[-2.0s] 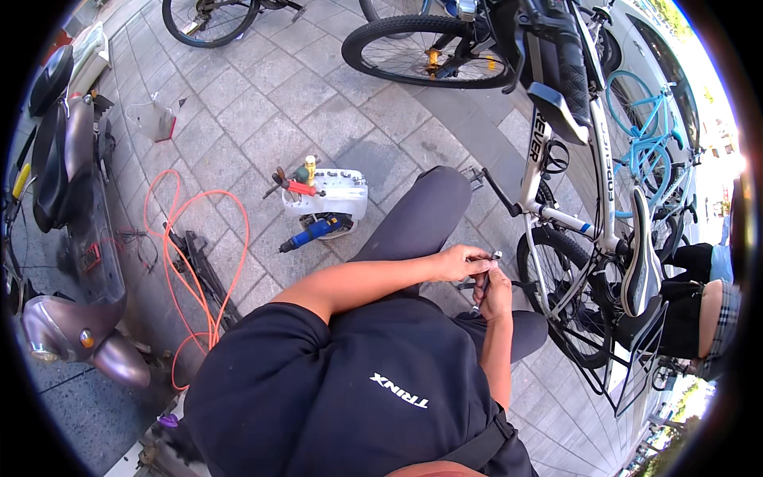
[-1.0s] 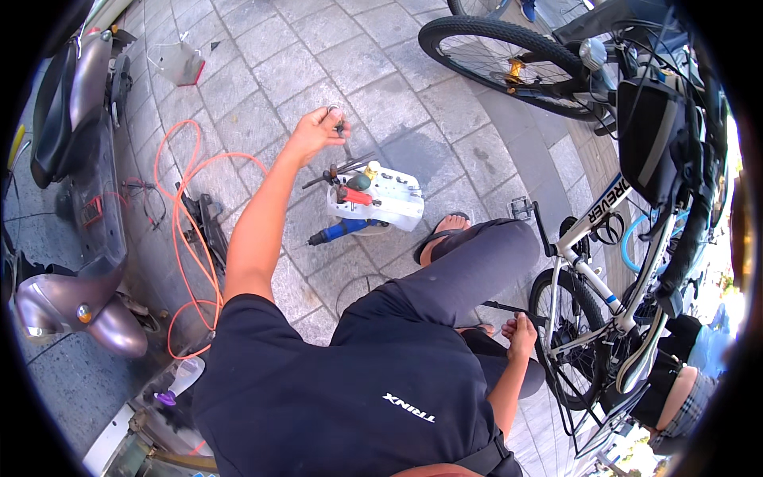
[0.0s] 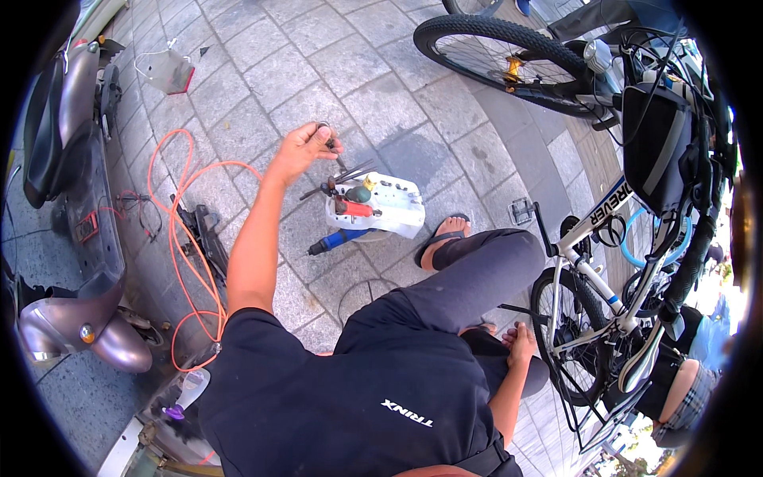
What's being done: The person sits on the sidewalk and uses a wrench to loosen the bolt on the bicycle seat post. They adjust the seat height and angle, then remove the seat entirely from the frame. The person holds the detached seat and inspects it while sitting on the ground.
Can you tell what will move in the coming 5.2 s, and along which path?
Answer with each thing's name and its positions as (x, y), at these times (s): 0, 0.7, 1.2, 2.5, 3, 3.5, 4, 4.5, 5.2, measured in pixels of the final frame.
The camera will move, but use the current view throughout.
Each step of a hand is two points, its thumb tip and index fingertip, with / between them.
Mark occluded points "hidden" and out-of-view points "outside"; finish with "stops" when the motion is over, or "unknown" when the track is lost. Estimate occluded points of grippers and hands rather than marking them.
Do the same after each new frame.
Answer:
metal wrench: (336, 156) (354, 158) (338, 160) (325, 175) (321, 170) hidden hidden hidden hidden
left hand: (328, 128)/(336, 136) (357, 128)/(361, 140) (328, 128)/(336, 139) (340, 155)/(334, 163) (340, 150)/(333, 151) (256, 84)/(373, 65) (377, 70)/(463, 98) (454, 63)/(507, 101) (497, 11)/(542, 53)
right hand: (523, 322)/(514, 323) (521, 322)/(513, 323) (519, 321)/(510, 324) (511, 321)/(503, 324) (506, 323)/(499, 323) (508, 315)/(501, 315) (513, 317)/(506, 315) stops

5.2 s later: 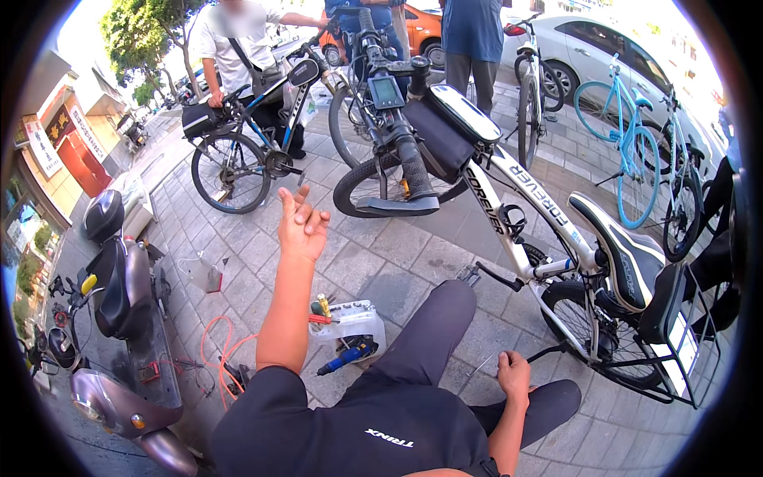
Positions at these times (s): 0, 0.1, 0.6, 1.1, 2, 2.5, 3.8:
left hand: (279, 190)/(306, 188) (275, 180)/(299, 175) (226, 168)/(254, 159) (144, 213)/(156, 199) (138, 226)/(149, 210) (143, 233)/(153, 215) (164, 208)/(182, 191)
right hand: (505, 356)/(505, 357) (505, 356)/(505, 357) (458, 304)/(466, 311) (206, 281)/(236, 279) (193, 278)/(222, 272) (197, 280)/(226, 274) (214, 256)/(241, 258)

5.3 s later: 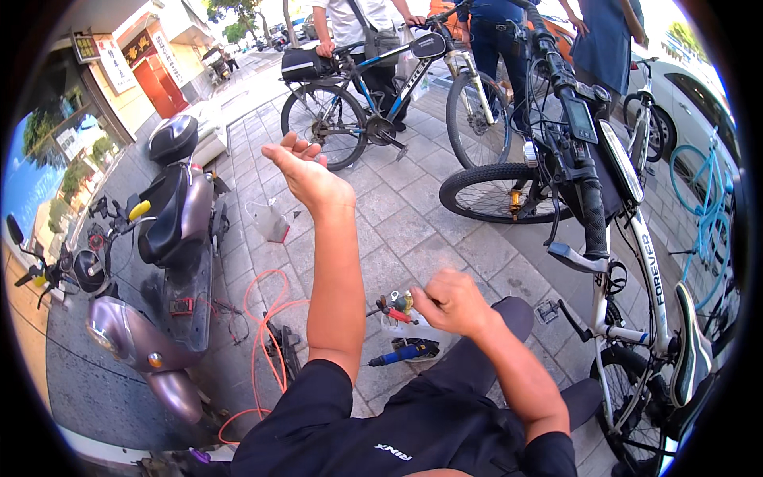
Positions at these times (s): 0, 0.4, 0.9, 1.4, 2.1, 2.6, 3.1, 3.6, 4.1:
black and white bicycle saddle: (691, 348) (691, 348) (691, 348) (691, 348) (691, 348) (697, 324) (692, 331) stops
left hand: (259, 153)/(289, 136) (286, 156)/(306, 147) (444, 256)/(457, 244) (440, 280)/(443, 281) (454, 282)/(455, 275) (627, 326)/(637, 306) (657, 324)/(658, 318) (658, 326)/(664, 319) (660, 327)/(666, 320)
right hand: (410, 293)/(434, 304) (414, 312)/(431, 324) (427, 235)/(437, 212) (450, 283)/(454, 282) (543, 309)/(540, 310) (685, 328)/(697, 315) (675, 326)/(687, 308) (674, 327)/(689, 303) (675, 329)/(688, 315)

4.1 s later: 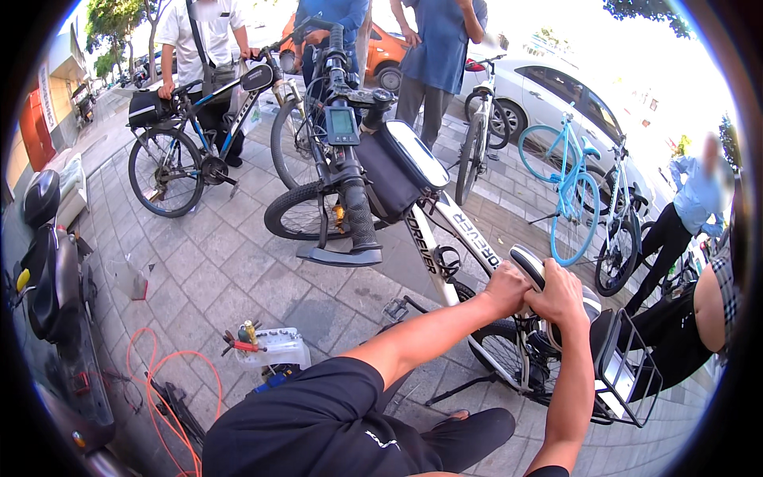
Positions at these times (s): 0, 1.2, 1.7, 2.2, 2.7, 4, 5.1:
black and white bicycle saddle: (557, 285) (553, 291) (544, 306) (572, 296) (564, 290) (542, 285) (558, 296)
left hand: (523, 293)/(527, 285) (545, 285)/(543, 276) (509, 288)/(509, 269) (522, 251)/(524, 243) (522, 263)/(517, 245) (529, 275)/(522, 246) (526, 290)/(508, 260)
right hand: (534, 291)/(548, 274) (536, 290)/(547, 268) (559, 333)/(589, 294) (550, 344)/(581, 306) (561, 321)/(590, 295) (541, 297)/(561, 263) (577, 342)/(551, 342)

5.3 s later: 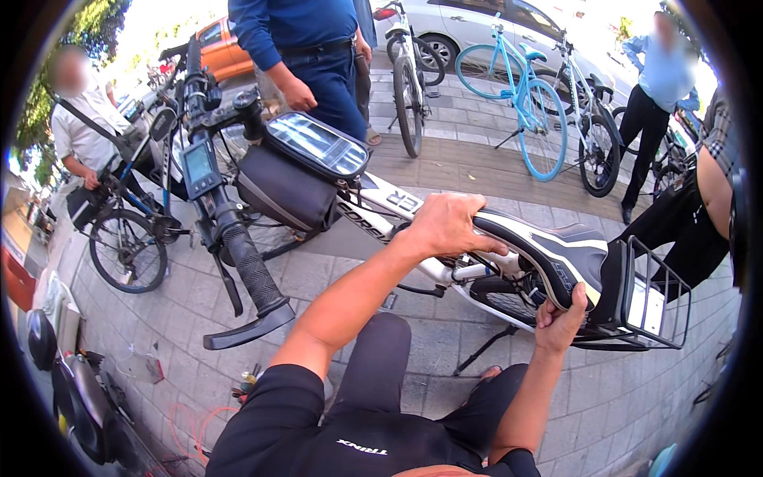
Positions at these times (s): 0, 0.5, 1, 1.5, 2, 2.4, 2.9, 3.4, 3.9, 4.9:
black and white bicycle saddle: (552, 252) (552, 256) (556, 256) (557, 256) (554, 261) (554, 259) (554, 254) (556, 254) (557, 253) (570, 265)
left hand: (502, 254)/(476, 220) (508, 251)/(478, 212) (519, 210)/(498, 212) (507, 204)/(496, 209) (508, 201)/(497, 210) (507, 199)/(494, 211) (502, 207)/(493, 214) (513, 200)/(503, 212) (509, 198)/(506, 212) (527, 213)/(527, 226)
right hand: (585, 285)/(559, 293) (605, 282)/(588, 262) (593, 271)/(573, 267) (585, 275)/(574, 273) (572, 296)/(569, 286) (579, 295)/(574, 283) (590, 284)/(582, 278) (597, 282)/(586, 275) (601, 285)/(588, 264) (615, 290)/(604, 271)

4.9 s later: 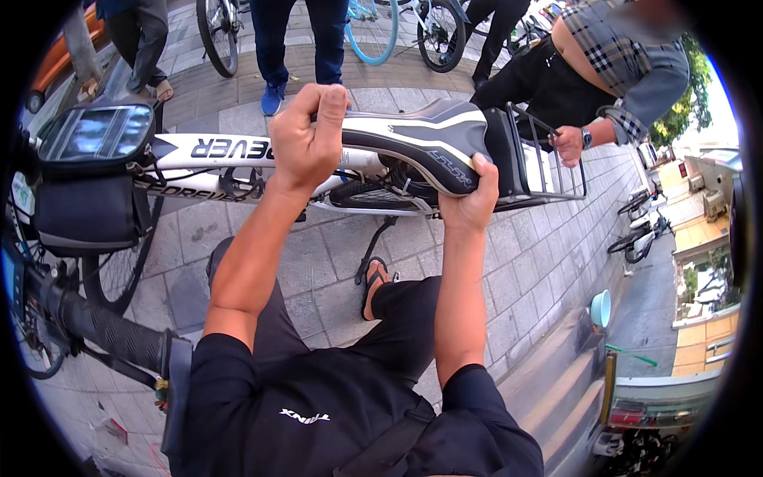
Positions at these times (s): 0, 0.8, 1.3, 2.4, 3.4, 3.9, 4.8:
black and white bicycle saddle: (415, 140) (412, 143) (418, 143) (422, 141) (420, 143) (424, 145) (453, 155)
left hand: (336, 91)/(343, 107) (328, 64)/(325, 76) (337, 71)/(328, 83) (361, 99)/(333, 104) (338, 56)/(334, 79) (342, 57)/(336, 80) (390, 86)/(358, 93)
right hand: (482, 158)/(462, 140) (470, 174)/(458, 155) (475, 173)/(460, 154) (481, 159)/(464, 146) (479, 168)/(464, 154) (486, 166)/(469, 149) (502, 163)/(488, 153)

